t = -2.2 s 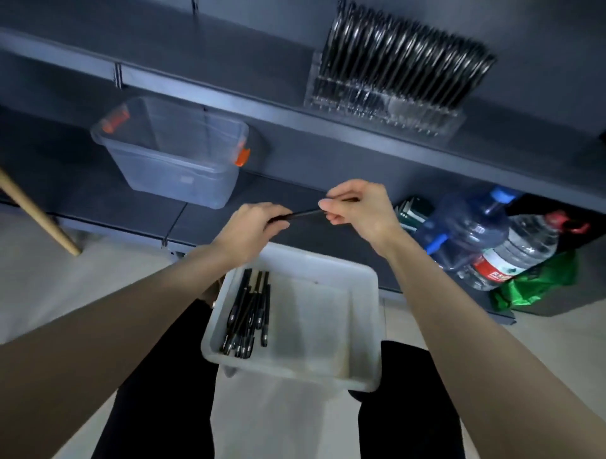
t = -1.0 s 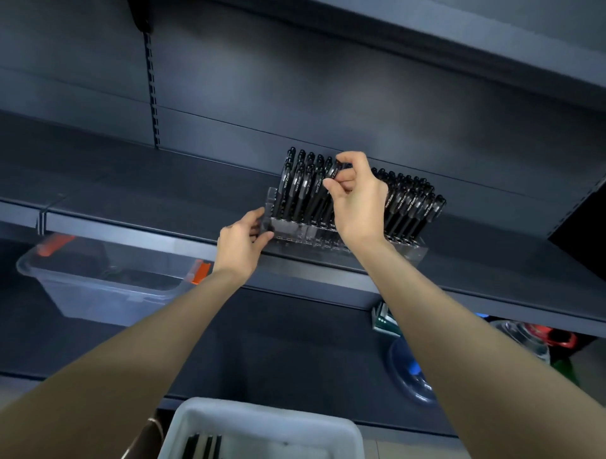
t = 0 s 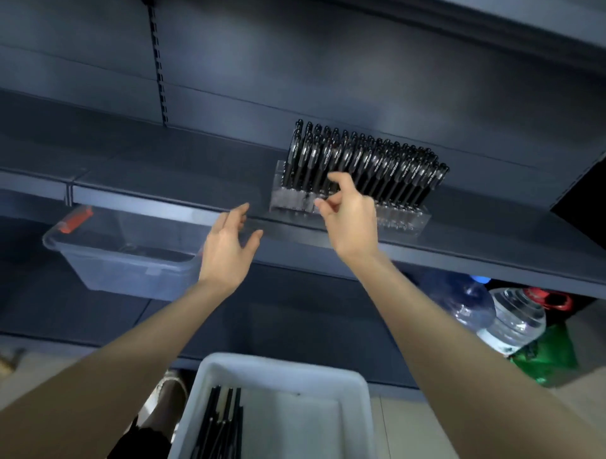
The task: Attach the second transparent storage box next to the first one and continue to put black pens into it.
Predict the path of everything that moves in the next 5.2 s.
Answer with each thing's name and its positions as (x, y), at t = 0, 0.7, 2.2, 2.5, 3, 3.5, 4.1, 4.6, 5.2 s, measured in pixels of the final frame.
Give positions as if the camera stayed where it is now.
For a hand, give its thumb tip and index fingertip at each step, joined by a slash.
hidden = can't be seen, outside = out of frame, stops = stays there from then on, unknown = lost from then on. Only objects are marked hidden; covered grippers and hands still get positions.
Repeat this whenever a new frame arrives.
black pen: hidden (234, 458) (349, 162) (345, 160) (331, 171) hidden hidden hidden hidden
black pen: hidden hidden hidden hidden hidden hidden hidden (218, 450) (264, 383)
left hand: (257, 230)/(246, 204) (189, 450)/(169, 417) (298, 202)/(277, 169) (286, 200)/(274, 174) (283, 201)/(275, 174) (247, 266)/(237, 243) (182, 438)/(177, 409) (180, 440)/(175, 410) (234, 389)/(238, 357)
right hand: (319, 198)/(329, 172) outside/(239, 456) (359, 145)/(374, 121) (352, 146)/(364, 123) (339, 169)/(340, 144) (308, 238)/(318, 216) outside/(236, 444) (213, 447)/(216, 453) (277, 396)/(282, 388)

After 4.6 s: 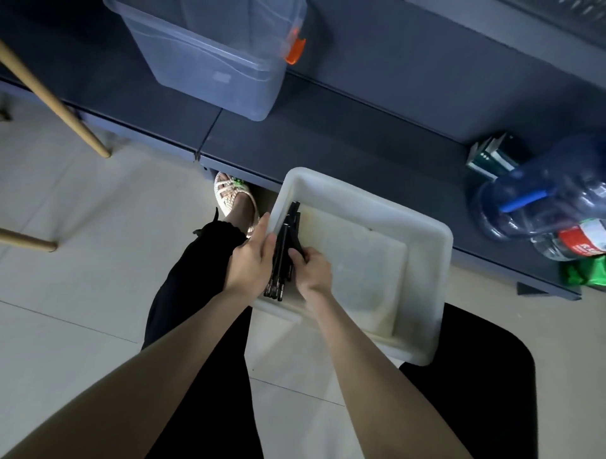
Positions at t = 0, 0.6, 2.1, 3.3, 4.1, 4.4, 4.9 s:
black pen: (296, 250) (373, 197) outside hidden hidden hidden hidden
black pen: hidden (306, 248) (306, 248) (312, 269) (327, 229) (409, 161) outside
left hand: (271, 230)/(265, 207) (340, 194)/(345, 166) outside (274, 229)/(266, 209) (286, 223)/(281, 191) (374, 178)/(389, 147) outside
right hand: (293, 246)/(294, 251) (386, 212)/(398, 205) outside (302, 274)/(316, 260) (349, 248)/(349, 247) (478, 171)/(486, 175) outside

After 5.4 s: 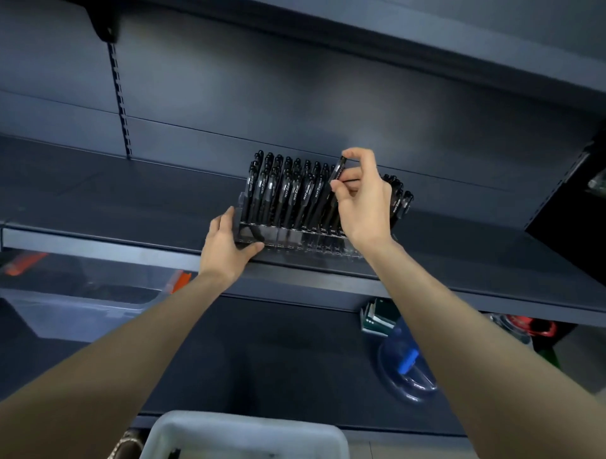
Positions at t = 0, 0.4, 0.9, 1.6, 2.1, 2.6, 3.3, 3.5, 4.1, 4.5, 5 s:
black pen: (328, 191) (310, 208) hidden hidden hidden hidden hidden hidden hidden hidden hidden
black pen: outside outside outside outside outside outside (349, 253) (351, 214) (331, 200) (321, 207) hidden
left hand: (260, 238)/(228, 202) (257, 236)/(229, 204) (232, 260)/(208, 224) outside outside outside/(193, 440) (305, 289)/(304, 282) (273, 257)/(265, 234) (252, 236)/(232, 204) (252, 235)/(232, 203) (208, 301)/(188, 265)
right hand: (339, 179)/(341, 153) (320, 204)/(317, 178) (311, 232)/(323, 198) outside outside outside (353, 230)/(369, 197) (358, 196)/(374, 173) (344, 191)/(347, 162) (333, 205)/(330, 174) (306, 264)/(317, 233)

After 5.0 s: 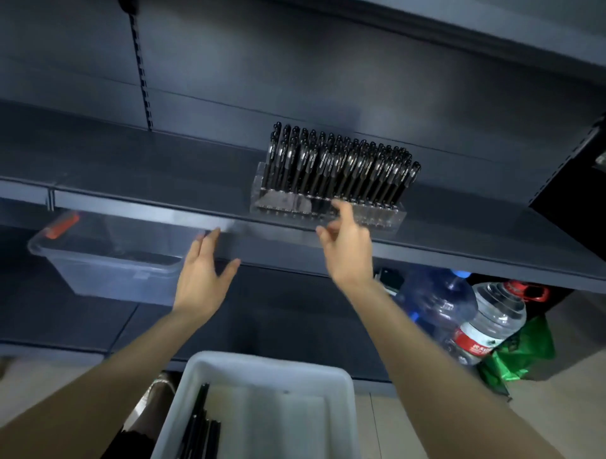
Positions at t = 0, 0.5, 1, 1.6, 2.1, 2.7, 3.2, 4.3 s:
black pen: hidden outside outside (280, 366) (422, 210) (373, 150) (356, 170) hidden
left hand: (235, 257)/(217, 226) (174, 440)/(162, 407) (170, 437)/(160, 410) (234, 361)/(243, 328) (333, 251)/(331, 241) (283, 192)/(254, 159) (271, 198)/(255, 172) (217, 282)/(204, 260)
right hand: (321, 226)/(331, 198) (217, 442)/(229, 424) outside (295, 373)/(296, 355) (425, 175)/(461, 150) (381, 143)/(389, 119) (361, 165)/(366, 145) (292, 279)/(303, 260)

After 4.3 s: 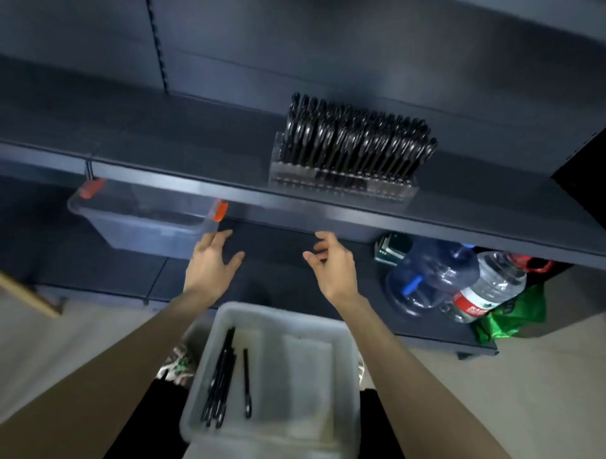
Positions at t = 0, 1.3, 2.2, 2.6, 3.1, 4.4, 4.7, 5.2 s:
black pen: (247, 383) (309, 291) (380, 153) (375, 148) (368, 160) hidden hidden hidden
black pen: hidden hidden hidden hidden hidden (220, 392) (221, 391) (248, 364)
left hand: (240, 251)/(227, 231) (277, 299)/(280, 294) (297, 182)/(273, 152) (291, 176)/(272, 149) (290, 177)/(272, 149) (206, 358)/(204, 352) (200, 369)/(205, 378) (203, 362)/(207, 362)
right hand: (306, 251)/(315, 233) (315, 304)/(319, 292) (399, 137)/(410, 121) (393, 130)/(401, 114) (385, 144)/(391, 128) (239, 369)/(241, 363) (216, 391)/(221, 385) (242, 365)/(243, 371)

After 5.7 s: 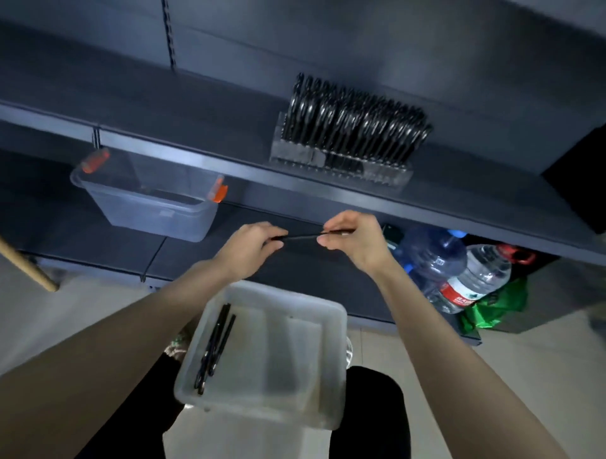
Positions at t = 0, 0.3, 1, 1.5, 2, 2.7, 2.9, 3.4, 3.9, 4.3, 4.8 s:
black pen: (311, 235) (376, 162) (402, 121) (388, 127) (383, 131) hidden hidden hidden hidden hidden hidden
black pen: hidden hidden hidden hidden hidden hidden hidden (219, 341) (240, 331) (290, 283) (395, 174)
left hand: (280, 240)/(285, 226) (338, 190)/(335, 182) (300, 147)/(278, 123) (297, 149)/(278, 123) (299, 151)/(278, 122) (215, 287)/(205, 274) (203, 324)/(195, 324) (192, 332)/(201, 343) (196, 332)/(200, 335) (272, 283)/(273, 266) (362, 200)/(365, 199)
right hand: (318, 243)/(325, 232) (383, 151)/(406, 142) (411, 120)/(417, 94) (396, 126)/(398, 102) (388, 134)/(394, 108) (270, 288)/(276, 277) (244, 340)/(244, 332) (211, 345)/(222, 341) (242, 341)/(236, 341) (304, 297)/(306, 283) (407, 166)/(431, 154)

